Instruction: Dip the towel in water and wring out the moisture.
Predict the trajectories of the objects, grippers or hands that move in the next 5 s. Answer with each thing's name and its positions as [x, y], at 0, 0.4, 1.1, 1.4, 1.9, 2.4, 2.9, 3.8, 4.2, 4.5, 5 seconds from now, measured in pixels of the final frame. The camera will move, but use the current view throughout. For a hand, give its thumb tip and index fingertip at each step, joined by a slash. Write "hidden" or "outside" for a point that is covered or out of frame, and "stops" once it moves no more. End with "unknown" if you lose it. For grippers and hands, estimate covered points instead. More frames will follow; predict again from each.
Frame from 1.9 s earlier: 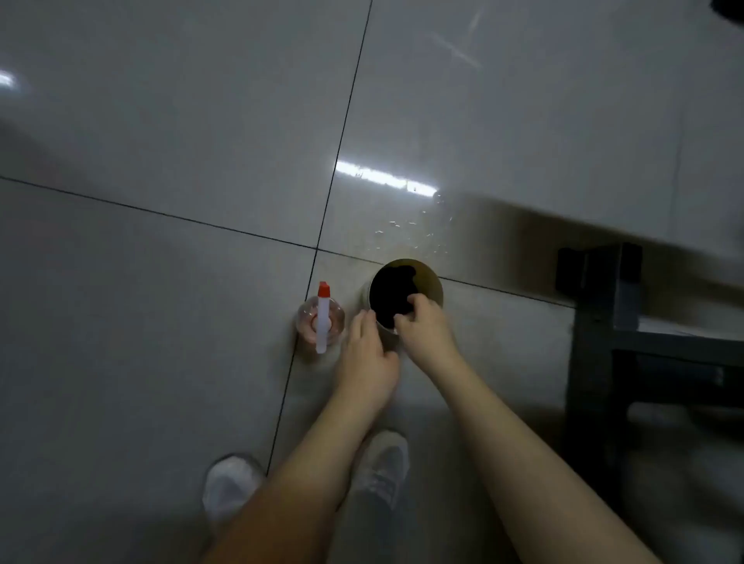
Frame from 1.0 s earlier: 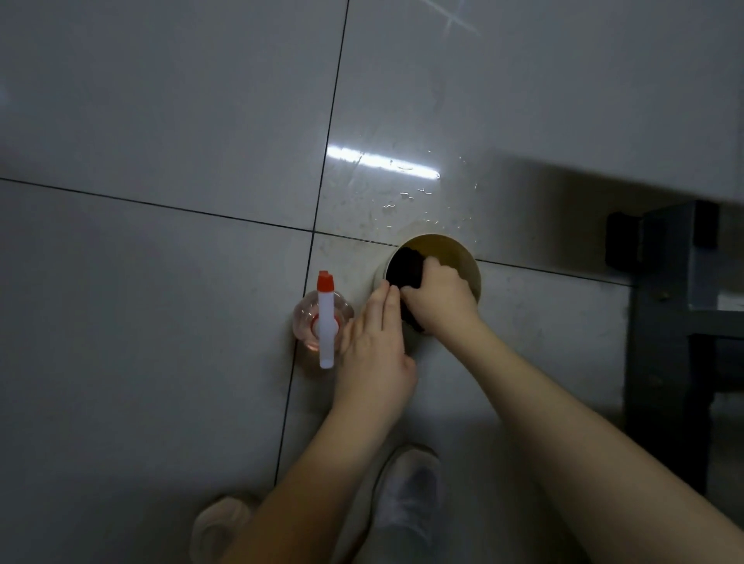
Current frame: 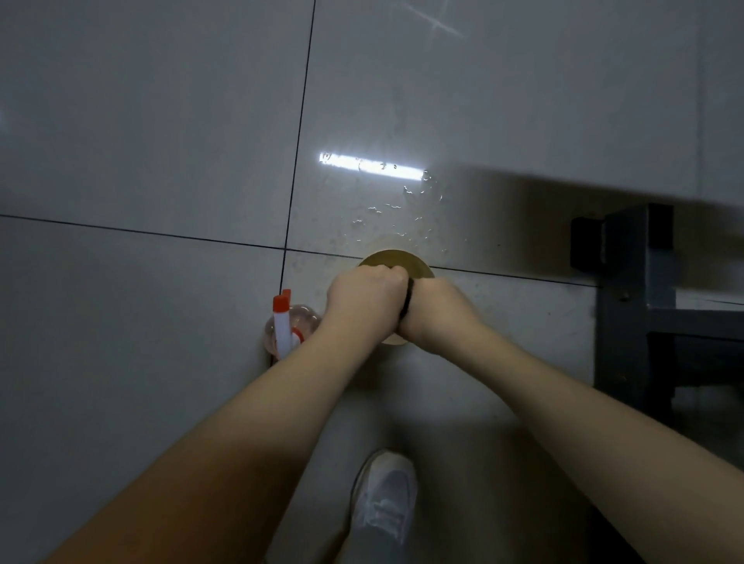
dark towel: [406, 298] [393, 291] [433, 293] [450, 344] [419, 324] [397, 309] [404, 308] [412, 347] [404, 287] [406, 294] [408, 297]
left hand: [386, 286]/[392, 276] [370, 316]/[368, 316] [388, 304]/[417, 257] [406, 313]/[446, 263] [376, 300]/[381, 296] [383, 336]/[383, 334] [393, 326]/[400, 251] [383, 300]/[393, 292] [382, 279]/[388, 285] [388, 313]/[387, 306] [379, 315]/[383, 306]
right hand: [395, 308]/[397, 315] [397, 296]/[396, 285] [411, 306]/[420, 305] [403, 345]/[408, 335] [391, 299]/[394, 286] [391, 317]/[391, 293] [388, 324]/[393, 306] [379, 343]/[405, 341] [395, 293]/[394, 289] [401, 295]/[402, 286] [403, 291]/[404, 282]

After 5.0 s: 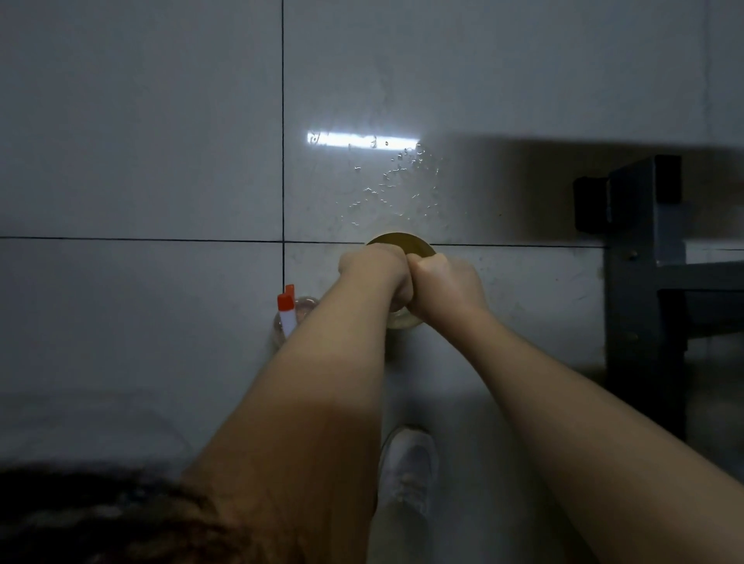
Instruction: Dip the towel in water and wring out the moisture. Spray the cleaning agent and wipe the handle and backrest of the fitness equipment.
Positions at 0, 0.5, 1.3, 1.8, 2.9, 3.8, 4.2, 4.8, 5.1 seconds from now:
dark towel: [412, 282] [415, 286] [412, 293] [412, 320] hidden outside outside hidden hidden
pink spray bottle with white and red nozzle: [292, 319] [292, 319] [302, 332] [305, 362] hidden hidden hidden hidden hidden
left hand: [384, 302]/[388, 293] [394, 298]/[398, 230] [322, 345]/[281, 268] [322, 370]/[302, 307] unknown
right hand: [407, 276]/[407, 267] [394, 312]/[398, 282] [385, 306]/[415, 301] [407, 316]/[416, 319] unknown

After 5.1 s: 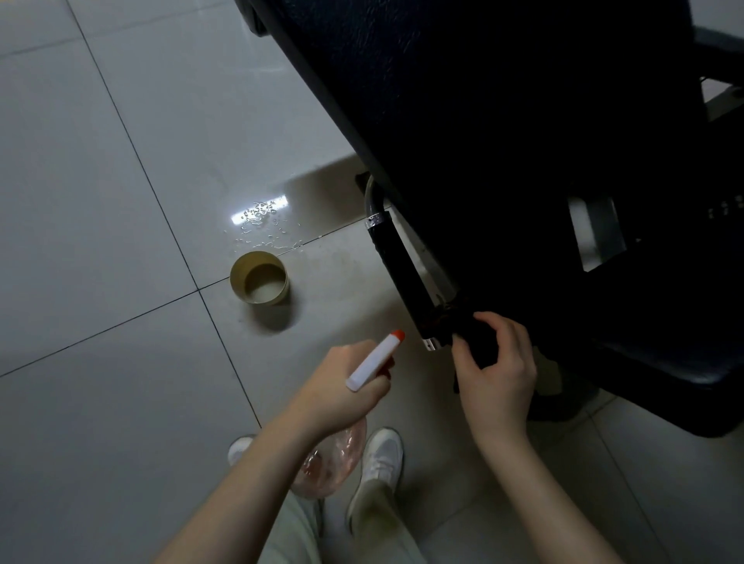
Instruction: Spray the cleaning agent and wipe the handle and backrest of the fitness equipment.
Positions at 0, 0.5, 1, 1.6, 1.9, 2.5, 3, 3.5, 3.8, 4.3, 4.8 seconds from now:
dark towel: [468, 333] [453, 325] [410, 308] [383, 272] [402, 299] [394, 284] [412, 296] [412, 305] [358, 195] [363, 224] [405, 286]
pink spray bottle with white and red nozzle: [339, 433] [335, 449] [325, 433] [318, 416] [303, 421] [297, 405] [307, 399] [321, 394] [314, 397] [297, 390] [313, 394]
left hand: [391, 377]/[388, 368] [382, 388]/[375, 384] [362, 371]/[361, 364] [353, 356]/[353, 345] [339, 358]/[341, 346] [334, 344]/[337, 330] [346, 342]/[347, 330] [361, 335]/[361, 326] [355, 340]/[354, 326] [336, 332]/[338, 319] [353, 335]/[354, 318]
right hand: [461, 339]/[475, 316] [444, 336]/[466, 299] [408, 322]/[408, 285] [401, 287]/[382, 258] [419, 344]/[399, 326] [412, 305]/[399, 298] [423, 323]/[420, 290] [427, 314]/[410, 280] [360, 214]/[356, 215] [383, 264]/[360, 233] [421, 307]/[410, 284]

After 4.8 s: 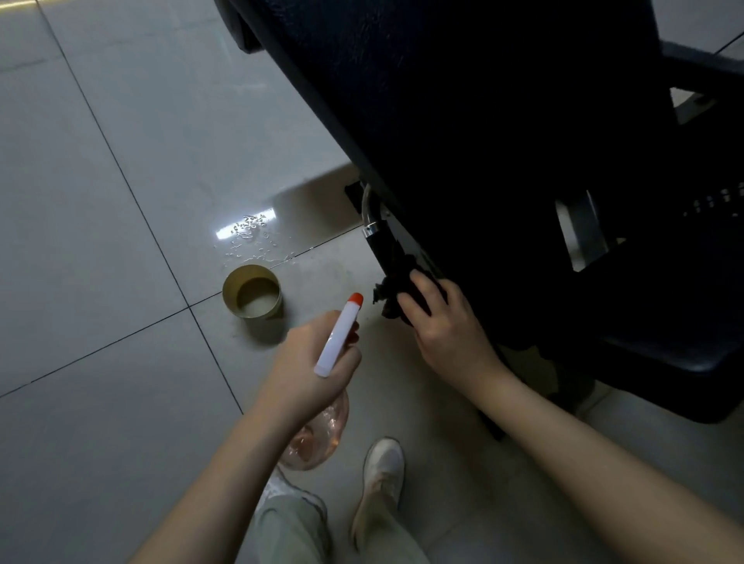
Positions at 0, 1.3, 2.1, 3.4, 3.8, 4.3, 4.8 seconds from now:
dark towel: [405, 293] [494, 390] [497, 383] [461, 309] [473, 322] [469, 292] [422, 218]
pink spray bottle with white and red nozzle: [321, 405] [376, 390] [365, 371] [364, 373] [365, 374] [360, 350] [339, 300]
left hand: [359, 343]/[358, 326] [429, 380]/[432, 360] [407, 318]/[385, 324] [403, 325]/[393, 299] [407, 326]/[394, 303] [390, 299]/[385, 277] [362, 228]/[355, 251]
right hand: [421, 313]/[409, 291] [513, 383]/[494, 379] [514, 356]/[515, 333] [465, 328]/[447, 313] [490, 344]/[465, 321] [481, 303]/[458, 283] [421, 233]/[429, 187]

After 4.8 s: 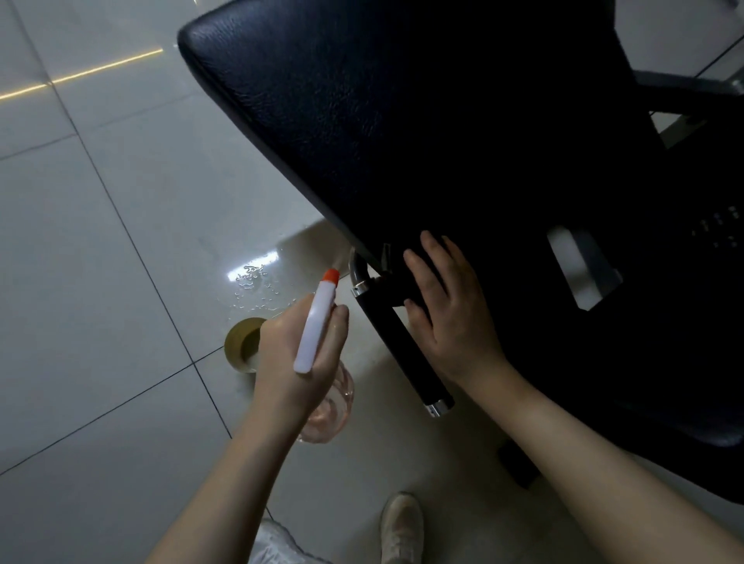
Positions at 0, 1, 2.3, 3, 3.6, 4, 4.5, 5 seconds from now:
dark towel: [407, 279] [405, 275] [331, 233] [317, 229] [275, 168] [204, 95] [249, 151] [260, 159]
pink spray bottle with white and red nozzle: [322, 378] [274, 350] [200, 355] [142, 338] [143, 266] [140, 271] [131, 279] [148, 250]
left hand: [341, 301]/[337, 322] [270, 254]/[277, 284] [209, 252]/[219, 273] [182, 227]/[171, 254] [143, 124]/[161, 179] [157, 147]/[151, 192] [141, 157]/[152, 200] [171, 136]/[167, 171]
right hand: [407, 293]/[411, 248] [407, 291]/[409, 251] [343, 254]/[350, 259] [344, 249]/[322, 239] [309, 187]/[262, 135] [230, 100]/[200, 75] [246, 168]/[262, 176] [278, 150]/[253, 140]

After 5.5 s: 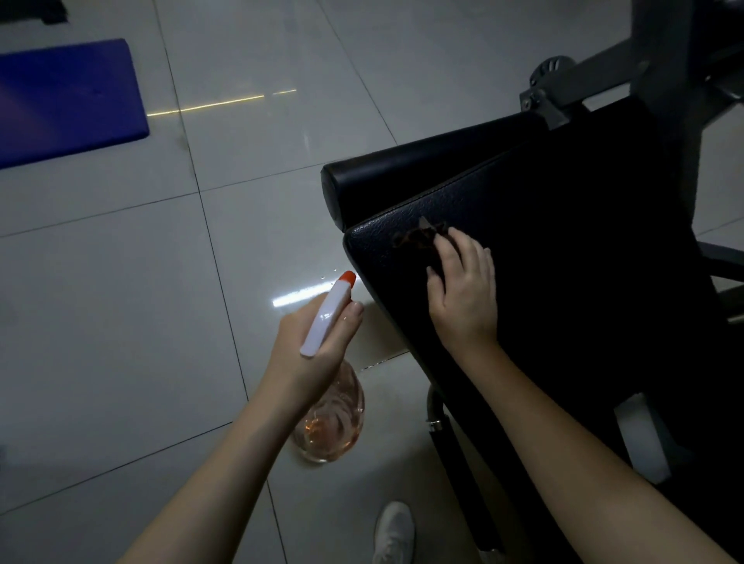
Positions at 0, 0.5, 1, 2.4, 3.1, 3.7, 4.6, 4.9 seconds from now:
dark towel: [430, 244] [435, 248] [493, 240] [370, 221] [429, 238] [486, 219] [499, 214] [503, 210]
pink spray bottle with white and red nozzle: [329, 390] [359, 381] [354, 360] [297, 344] [327, 309] [419, 278] [462, 212] [456, 203]
left hand: [357, 303]/[352, 318] [402, 279]/[398, 299] [399, 267]/[388, 291] [328, 254]/[337, 269] [389, 225]/[386, 252] [504, 181]/[469, 236] [543, 140]/[502, 184] [545, 136]/[519, 161]
right hand: [432, 268]/[439, 239] [438, 272]/[446, 242] [494, 257]/[512, 230] [377, 232]/[378, 203] [443, 261]/[440, 226] [494, 240]/[496, 208] [496, 248]/[517, 200] [497, 244]/[526, 194]

